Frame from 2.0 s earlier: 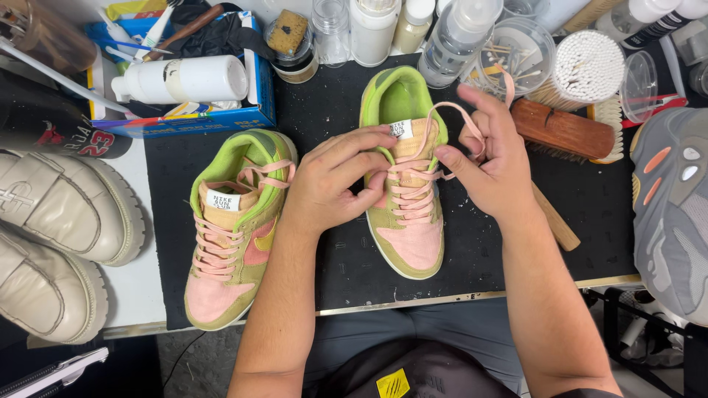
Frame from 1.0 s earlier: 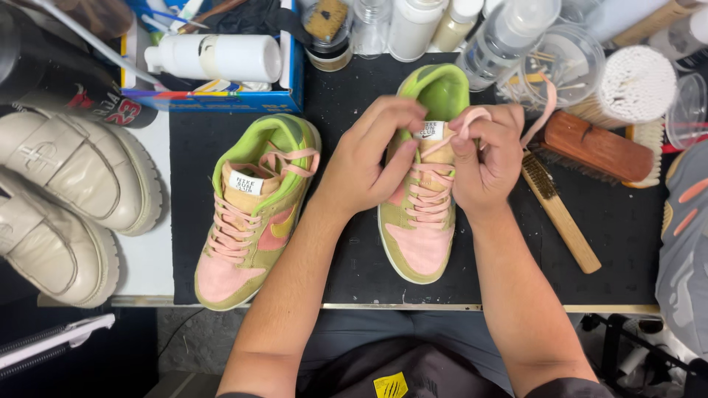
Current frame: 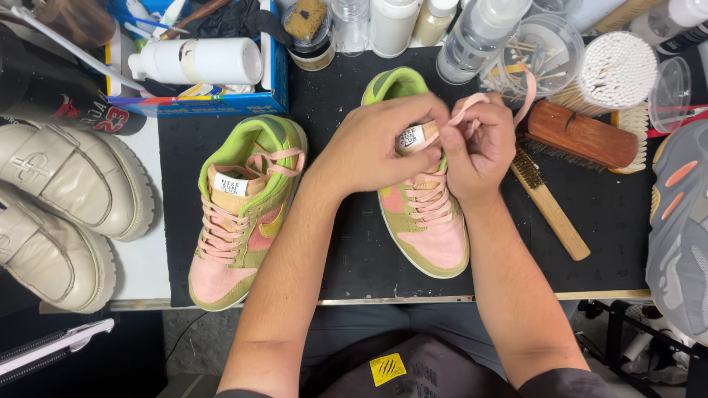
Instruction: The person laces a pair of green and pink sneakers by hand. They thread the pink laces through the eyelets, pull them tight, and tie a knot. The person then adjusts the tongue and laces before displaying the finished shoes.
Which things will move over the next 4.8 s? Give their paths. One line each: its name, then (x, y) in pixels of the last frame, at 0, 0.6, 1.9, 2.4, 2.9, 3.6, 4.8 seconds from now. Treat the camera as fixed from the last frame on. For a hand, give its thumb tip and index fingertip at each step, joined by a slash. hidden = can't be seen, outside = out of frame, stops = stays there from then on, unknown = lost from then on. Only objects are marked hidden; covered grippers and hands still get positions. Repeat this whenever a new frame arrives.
green and pink sneaker: (416, 177) (419, 175) (400, 179) (395, 182) (398, 181) (402, 178) (403, 172)
pink shoelace: (429, 177) (423, 181) (418, 185) (413, 188) (414, 189) (413, 195) (412, 188)
left hand: (437, 146)/(439, 119) (253, 160)/(228, 139) (410, 191)/(402, 190) (407, 199)/(398, 195) (401, 202)/(398, 194) (408, 201)/(406, 194) (419, 167)/(430, 151)
right hand: (448, 126)/(464, 117) (454, 188)/(459, 165) (440, 180)/(447, 183) (525, 203)/(528, 196) (675, 173)/(677, 168) (467, 165)/(466, 162) (434, 170)/(444, 168)

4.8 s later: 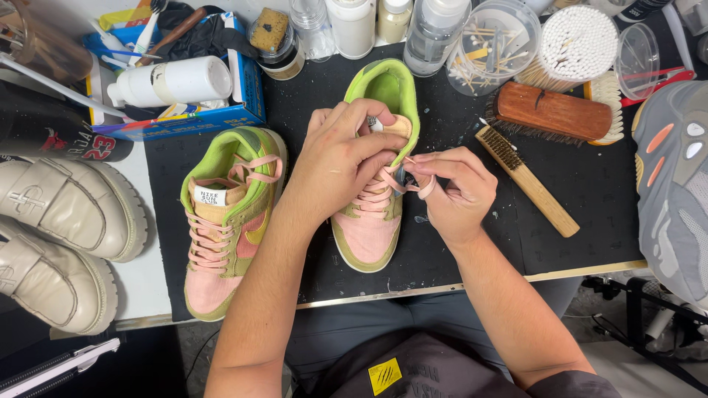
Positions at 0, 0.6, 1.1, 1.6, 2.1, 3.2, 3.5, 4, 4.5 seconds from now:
pink shoelace: (387, 184) (382, 180) (371, 167) (366, 166) (368, 167) stops
left hand: (392, 162)/(400, 145) (370, 140)/(368, 136) (182, 70)/(195, 76) (80, 72)/(100, 76) (189, 37)/(182, 33) (324, 101)/(336, 124) (331, 89)/(340, 111) (311, 78)/(325, 99) (329, 86)/(329, 92)
right hand: (407, 163)/(415, 161) (427, 175)/(396, 152) (419, 167)/(398, 154) (406, 171)/(411, 164) (406, 160)/(415, 161) (399, 165)/(407, 161) (397, 171)/(402, 163) (404, 162)/(410, 163) (402, 166)/(403, 158)

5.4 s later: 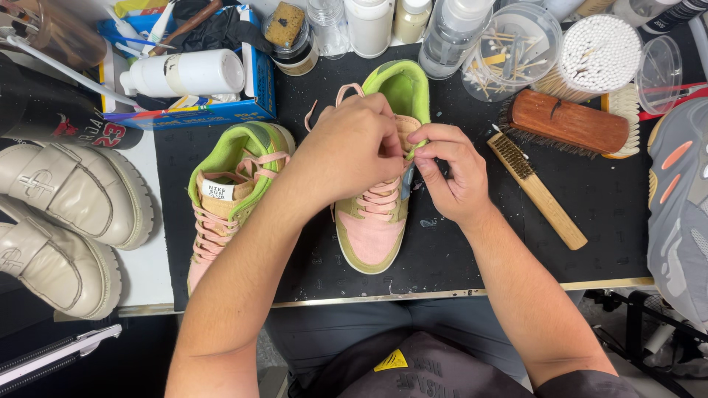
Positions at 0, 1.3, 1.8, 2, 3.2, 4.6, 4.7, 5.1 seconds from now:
green and pink sneaker: (383, 168) (389, 166) (383, 176) (383, 178) (381, 181) (381, 172) (378, 175) (358, 176)
pink shoelace: (381, 190) (391, 175) (386, 176) (385, 176) (388, 178) (386, 176) (387, 189) (371, 184)
left hand: (398, 167)/(385, 162) (395, 123)/(401, 98) (387, 120)/(388, 107) (378, 148)/(390, 116) (366, 107)/(364, 102) (339, 148)/(338, 132) (345, 177)/(327, 147) (319, 160)/(317, 146)
right hand: (416, 155)/(423, 150) (397, 202)/(406, 129) (390, 212)/(390, 137) (392, 212)/(390, 140) (390, 222)/(390, 132) (369, 145)/(382, 130) (364, 156)/(376, 133) (353, 156)/(360, 143)

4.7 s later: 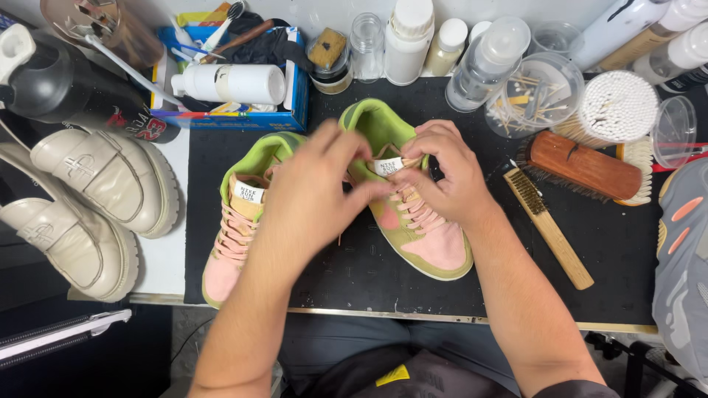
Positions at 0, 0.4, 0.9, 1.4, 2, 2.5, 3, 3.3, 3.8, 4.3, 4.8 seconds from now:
green and pink sneaker: (409, 192) (389, 191) (394, 195) (395, 190) (398, 198) (399, 194) (403, 192) (400, 197) (384, 203) (406, 230) (488, 198)
green and pink sneaker: (243, 217) (243, 217) (243, 217) (243, 217) (243, 217) (243, 217) (243, 217) (243, 217) (250, 225) (264, 230) (262, 238)
pink shoelace: (415, 207) (398, 201) (411, 207) (404, 201) (402, 184) (409, 198) (411, 208) stops
left hand: (379, 191)/(366, 161) (355, 172)/(356, 159) (375, 131)/(375, 127) (354, 152)/(350, 94) (361, 101)/(378, 86) (386, 122)/(390, 101) (392, 100)/(398, 83) (373, 155)/(364, 119) (272, 260)/(196, 228) (257, 260)/(222, 213) (279, 273)/(238, 226)
right hand: (395, 173)/(411, 154) (386, 173)/(395, 161) (398, 186)/(400, 179) (408, 173)/(402, 149) (426, 168)/(408, 137) (438, 152)/(431, 123) (452, 131)/(426, 96) (434, 133)/(423, 113) (391, 168)/(393, 154) (424, 243)/(449, 230) (513, 238)/(549, 233)

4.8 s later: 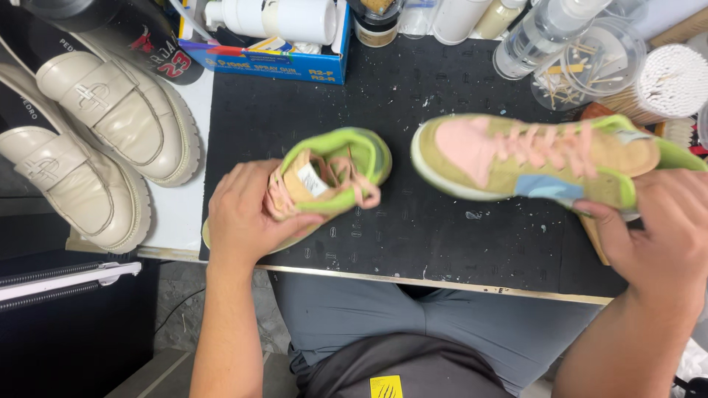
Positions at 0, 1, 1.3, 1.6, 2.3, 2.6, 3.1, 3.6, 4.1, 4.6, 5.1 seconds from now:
green and pink sneaker: (548, 160) (458, 158) (456, 167) (458, 163) (455, 157) (443, 154) (429, 144) (451, 139) (451, 139) (452, 134) (459, 135)
green and pink sneaker: (308, 186) (430, 250) stops
left hand: (328, 222)/(288, 169) (389, 205)/(390, 132) (393, 215)/(395, 142) (398, 212)/(398, 133) (394, 172)/(393, 125) (380, 155)/(381, 120) (378, 193)/(379, 122) (391, 194)/(375, 126) (394, 200)/(371, 126) (390, 186)/(359, 110) (382, 173)/(364, 116)
right hand: (570, 201)/(611, 195) (510, 151)/(486, 146) (509, 158)/(472, 143) (480, 180)/(451, 147) (483, 134)/(440, 135) (513, 156)/(472, 140) (485, 176)/(493, 123) (481, 162)/(498, 134) (498, 142)/(526, 111) (487, 157)/(536, 110) (500, 170)/(572, 101)

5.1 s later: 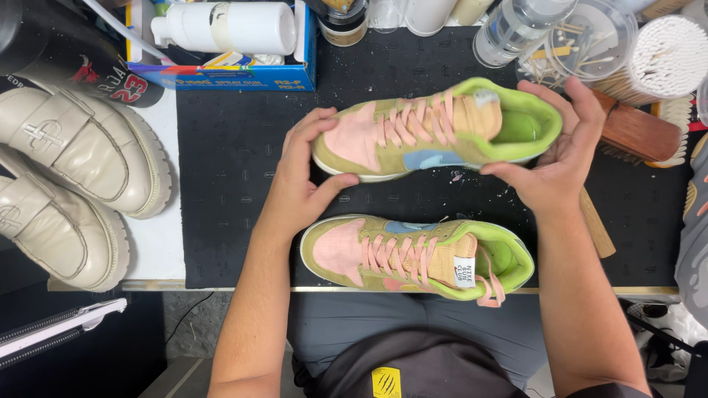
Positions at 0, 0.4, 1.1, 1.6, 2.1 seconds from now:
green and pink sneaker: (437, 132) (415, 130) (416, 124) (418, 112) (419, 137)
left hand: (358, 179)/(331, 120) (319, 151)/(298, 103) (360, 171)/(288, 92) (324, 156)/(285, 113) (282, 136)/(295, 118)
right hand: (484, 167)/(560, 83) (527, 143)/(528, 81) (529, 134)/(525, 82) (548, 159)/(545, 81) (519, 166)/(536, 97)

